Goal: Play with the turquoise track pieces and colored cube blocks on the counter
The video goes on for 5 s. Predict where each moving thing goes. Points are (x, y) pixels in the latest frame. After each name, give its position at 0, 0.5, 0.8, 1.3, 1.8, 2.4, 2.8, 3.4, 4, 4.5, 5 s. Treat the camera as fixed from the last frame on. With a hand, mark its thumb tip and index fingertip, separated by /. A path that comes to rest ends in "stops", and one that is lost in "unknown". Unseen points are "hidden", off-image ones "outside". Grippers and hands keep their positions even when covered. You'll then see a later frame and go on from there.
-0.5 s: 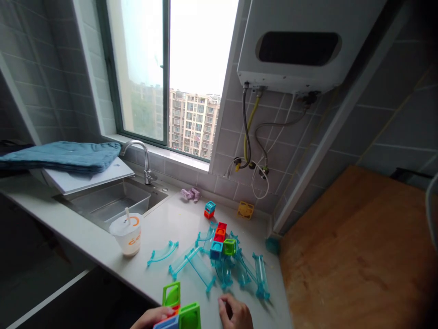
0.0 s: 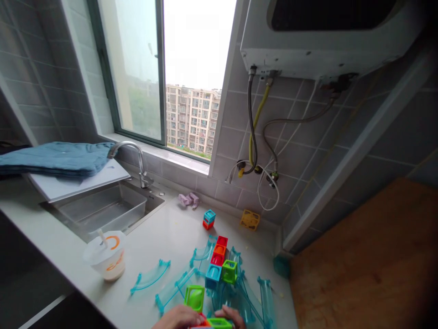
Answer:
purple, orange, red and blue cube column: hidden (230, 262) (227, 230) (219, 215) (205, 223) (188, 213) (187, 210) (196, 214) (204, 220) (203, 223) (190, 222)
green cube block: hidden hidden (226, 269) (219, 245) (214, 251) (198, 253) (199, 263) (201, 276) stops
green cube block: hidden (249, 262) (241, 236) (230, 218) (220, 224) (201, 209) (199, 206) (209, 214) (219, 226) (231, 222) (229, 222)
green cube block: hidden hidden hidden hidden hidden hidden hidden hidden hidden (217, 231) (207, 233)

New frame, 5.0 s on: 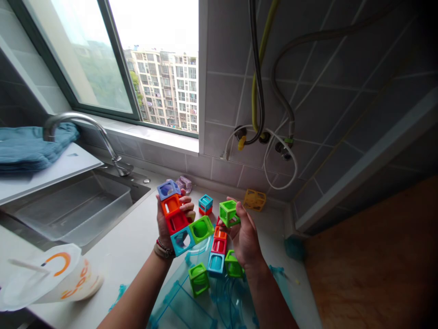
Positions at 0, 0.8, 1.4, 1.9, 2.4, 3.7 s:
purple, orange, red and blue cube column: (175, 218) (172, 213) (181, 216) (195, 217) (197, 220) (210, 217)
green cube block: (229, 213) (213, 222) (215, 221) (234, 213) (233, 215) (269, 291)
green cube block: (201, 228) (199, 219) (203, 215) (219, 203) (220, 207) (262, 263)
left hand: (159, 194)/(181, 192) (147, 195)/(173, 190) (156, 213)/(185, 195) (184, 216)/(204, 209) (180, 212)/(205, 208) (209, 207)/(220, 218)
right hand: (240, 203)/(230, 199) (207, 227)/(214, 210) (203, 226)/(211, 212) (230, 207)/(233, 203) (229, 207)/(234, 206) (267, 270)/(272, 244)

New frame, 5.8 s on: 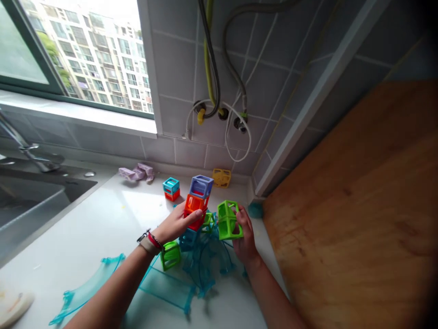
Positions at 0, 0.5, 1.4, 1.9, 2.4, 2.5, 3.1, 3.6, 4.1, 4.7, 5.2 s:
purple, orange, red and blue cube column: (196, 206) (183, 197) (175, 197) (181, 199) (180, 195) (181, 195) (186, 212) (159, 220) stops
green cube block: (231, 228) (238, 223) (215, 233) (219, 219) (227, 209) (234, 208) (235, 208) (234, 210) (224, 217) stops
green cube block: (228, 211) (240, 207) (219, 215) (210, 211) (217, 197) (225, 194) (227, 195) (232, 194) (220, 199) (229, 197) (231, 200)
green cube block: (208, 222) (208, 211) (198, 205) (202, 205) (214, 216) (221, 214) (220, 214) (219, 212) (206, 216) (210, 209) (210, 208)
left hand: (203, 211)/(204, 211) (184, 199)/(193, 196) (167, 184)/(185, 187) (172, 188)/(190, 193) (173, 183)/(190, 194) (181, 186)/(190, 195) (193, 217)/(186, 205) (198, 219)/(198, 194) (220, 219)/(214, 202) (215, 218)/(202, 186) (217, 219)/(207, 191)
right hand: (238, 213)/(235, 206) (247, 210)/(244, 206) (223, 226)/(220, 208) (211, 233)/(223, 213) (222, 222)/(232, 206) (232, 216)/(241, 201) (232, 216)/(239, 202) (232, 216)/(235, 206) (217, 229)/(223, 212) (223, 223)/(225, 209) (218, 227)/(223, 214)

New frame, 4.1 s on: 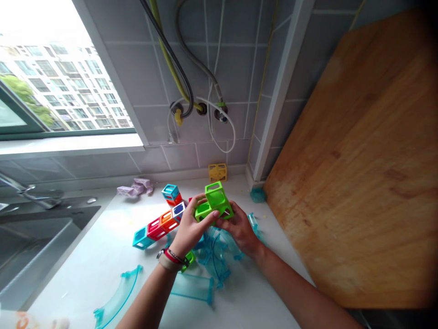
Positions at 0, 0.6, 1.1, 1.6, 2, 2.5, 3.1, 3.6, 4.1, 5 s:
green cube block: (223, 209) (225, 207) (223, 207) (223, 207) (220, 208) (220, 211) (220, 207) (220, 209) (220, 208) (202, 194)
green cube block: (215, 193) (224, 189) (226, 192) (224, 191) (223, 190) (230, 196) (231, 195) (232, 197) (231, 214) (215, 192)
green cube block: (204, 212) (207, 204) (207, 204) (207, 204) (203, 202) (206, 200) (208, 195) (209, 195) (205, 197) (204, 207)
left hand: (219, 212)/(211, 198) (214, 212)/(196, 185) (217, 212)/(202, 188) (217, 213)/(205, 187) (213, 212)/(200, 184) (213, 211)/(205, 190) (212, 207)/(213, 205) (209, 206)/(212, 200) (205, 207)/(211, 194) (205, 208)/(198, 194)
right hand: (218, 222)/(221, 205) (223, 215)/(223, 201) (219, 220)/(223, 206) (221, 218)/(223, 205) (232, 205)/(228, 197) (231, 206)/(226, 206) (232, 207)/(226, 203) (230, 209)/(226, 205) (222, 219)/(228, 200) (226, 215)/(227, 208)

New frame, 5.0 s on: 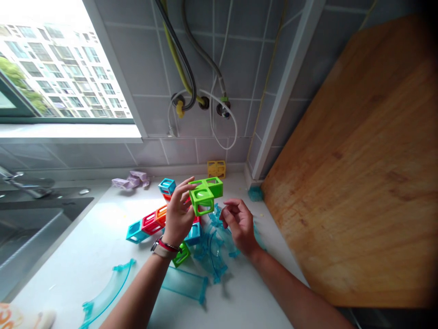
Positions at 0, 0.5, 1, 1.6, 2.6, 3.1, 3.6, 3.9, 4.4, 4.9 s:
green cube block: (181, 255) (181, 255) (181, 255) (181, 255) (178, 254) (225, 188) (218, 179) (213, 187) (211, 194) (216, 196)
green cube block: (201, 189) (207, 203) (235, 184) (219, 202) (174, 173) (186, 178) (188, 177) (193, 180) (194, 185) (202, 183)
green cube block: (214, 187) (220, 201) (248, 196) (224, 205) (184, 191) (191, 198) (194, 200) (196, 202) (195, 208) (197, 208)
green cube block: (203, 202) (206, 219) (222, 192) (202, 199) (170, 189) (178, 194) (179, 191) (183, 194) (182, 197) (188, 194)
left hand: (203, 203)/(196, 189) (204, 209)/(207, 193) (200, 199)/(192, 181) (204, 208)/(201, 187) (169, 189)/(173, 185) (177, 192)/(179, 188) (181, 191)/(183, 189) (184, 193)/(185, 190) (195, 197)/(187, 193) (198, 203)/(193, 187)
right hand: (224, 211)/(225, 204) (218, 238)/(206, 213) (219, 218)/(222, 200) (213, 221)/(211, 198) (182, 265)/(169, 253) (222, 201)/(226, 185) (215, 185)/(219, 171) (209, 188)/(214, 176) (205, 192)/(209, 181) (208, 189)/(211, 182)

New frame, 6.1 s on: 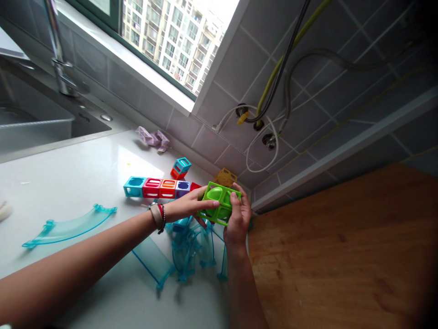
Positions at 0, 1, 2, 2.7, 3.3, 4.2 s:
green cube block: (224, 215) (222, 216) (223, 217) (221, 217) (222, 211) (242, 196)
green cube block: (229, 197) (228, 198) (230, 200) (228, 201) (225, 201) (244, 186)
green cube block: (209, 211) (208, 211) (209, 212) (206, 212) (208, 207) (233, 195)
green cube block: (214, 193) (212, 195) (214, 197) (213, 195) (210, 195) (235, 187)
left hand: (220, 203)/(223, 192) (219, 217)/(219, 195) (221, 213)/(221, 195) (220, 196)/(222, 193) (220, 214)/(217, 177) (212, 217)/(215, 182)
right hand: (235, 194)/(235, 185) (227, 196)/(230, 188) (230, 197)/(233, 195) (241, 201)/(229, 195) (235, 200)/(243, 187) (239, 185)/(240, 179)

